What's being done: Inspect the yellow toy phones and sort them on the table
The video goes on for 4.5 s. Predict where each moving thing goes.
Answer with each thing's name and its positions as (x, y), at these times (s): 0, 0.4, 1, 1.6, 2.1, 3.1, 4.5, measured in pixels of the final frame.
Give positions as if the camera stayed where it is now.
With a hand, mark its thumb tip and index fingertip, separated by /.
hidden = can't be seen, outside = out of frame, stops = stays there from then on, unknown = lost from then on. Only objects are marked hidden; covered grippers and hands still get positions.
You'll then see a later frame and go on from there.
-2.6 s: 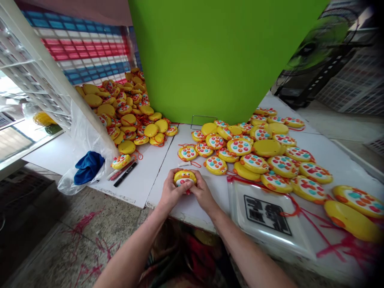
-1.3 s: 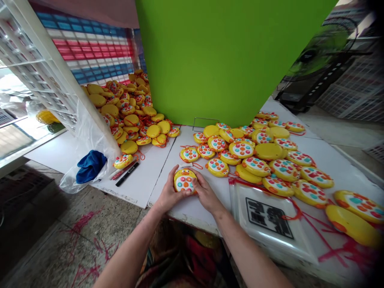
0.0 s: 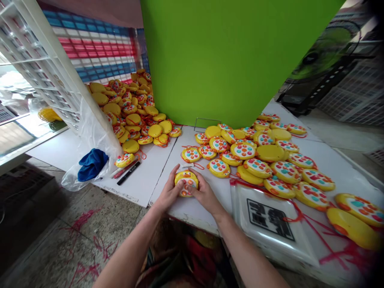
yellow toy phone: (186, 182) (203, 171) (185, 178) (187, 196) (201, 211) (198, 213) (195, 193)
left hand: (186, 183)/(180, 166) (172, 176)/(170, 165) (173, 175)/(175, 171) (173, 177)/(173, 172) (173, 178)/(172, 173) (176, 182)/(177, 176) (197, 200)/(193, 178)
right hand: (187, 187)/(189, 169) (195, 184)/(198, 159) (183, 196)/(186, 175) (186, 197)/(184, 183) (191, 212)/(193, 195) (195, 211)/(192, 193) (200, 192)/(199, 182)

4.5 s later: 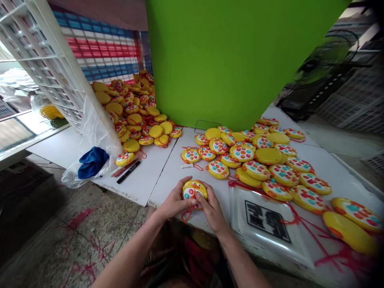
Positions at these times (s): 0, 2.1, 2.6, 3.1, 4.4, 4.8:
left hand: (196, 199)/(192, 178) (175, 137)/(172, 133) unknown
right hand: (199, 192)/(198, 181) (172, 170)/(168, 168) unknown

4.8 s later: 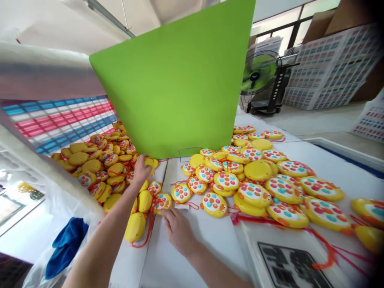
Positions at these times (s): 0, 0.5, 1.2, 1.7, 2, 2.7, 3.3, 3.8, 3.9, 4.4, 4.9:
yellow toy phone: (148, 165) (156, 232) (202, 242) (199, 248) (198, 249) (199, 249) (242, 171) stops
yellow toy phone: (154, 189) (154, 189) (154, 189) (154, 189) (154, 189) (154, 189) (154, 189) (154, 187) (154, 187) (159, 188) (179, 229)
left hand: (148, 168)/(149, 158) (146, 238)/(142, 229) (186, 256)/(184, 231) (198, 273)/(184, 231) (203, 277)/(181, 230) outside/(179, 229) (189, 263)/(176, 231) (155, 206)/(165, 195) (155, 205)/(164, 194) (156, 200)/(153, 189) (173, 234)/(176, 227)
right hand: (169, 220)/(159, 211) (174, 240)/(161, 221) (204, 242)/(197, 233) (198, 253)/(195, 238) (206, 248)/(194, 238) (198, 253)/(195, 239) (217, 211)/(210, 200) (189, 243)/(183, 241) (190, 243)/(183, 240) (191, 244)/(184, 238) (189, 252)/(181, 225)

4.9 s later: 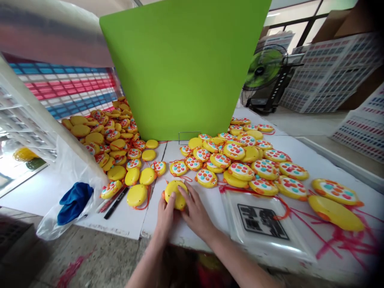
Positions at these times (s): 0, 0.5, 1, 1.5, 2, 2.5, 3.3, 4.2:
yellow toy phone: (176, 194) (184, 199) (184, 199) (181, 203) (183, 205) (188, 197) (183, 180) (183, 180)
yellow toy phone: (158, 168) (158, 168) (158, 168) (158, 168) (158, 168) (158, 168) (160, 167) (178, 194)
left hand: (173, 192)/(175, 190) (176, 198)/(171, 191) (174, 199)/(171, 189) (184, 206)/(169, 185) (190, 217)/(174, 186) (184, 203)/(174, 183) (158, 171)/(161, 167) (158, 193)/(170, 187)
right hand: (184, 207)/(180, 187) (191, 195)/(189, 189) (193, 195)/(189, 190) (191, 198)/(183, 189) (187, 201)/(185, 194) (199, 182)/(192, 180) (183, 198)/(177, 193) (181, 201)/(180, 188)

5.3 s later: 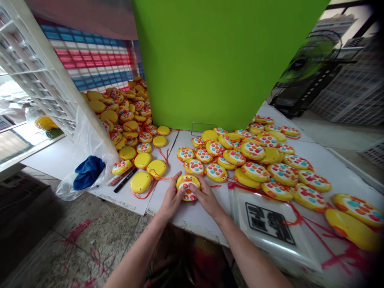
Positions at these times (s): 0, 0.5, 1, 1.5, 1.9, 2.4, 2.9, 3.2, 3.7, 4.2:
yellow toy phone: (188, 187) (240, 145) stops
yellow toy phone: (157, 168) (158, 168) (181, 183) (186, 191) (186, 192) (186, 194) (188, 194) (188, 194) (183, 196) hidden
left hand: (184, 186)/(181, 173) (169, 174)/(165, 162) (172, 181)/(171, 172) (189, 196)/(181, 177) (186, 194)/(177, 174) (179, 189)/(179, 177) (186, 198)/(181, 177) (194, 207)/(181, 177) (181, 192)/(178, 179) (150, 186)/(139, 173)
right hand: (190, 185)/(188, 177) (206, 173)/(202, 169) (190, 187)/(190, 176) (191, 188)/(189, 178) (198, 185)/(190, 176) (194, 189)/(188, 177) (191, 189)/(189, 179) (195, 186)/(189, 180) (185, 197)/(185, 181) (206, 172)/(214, 158)

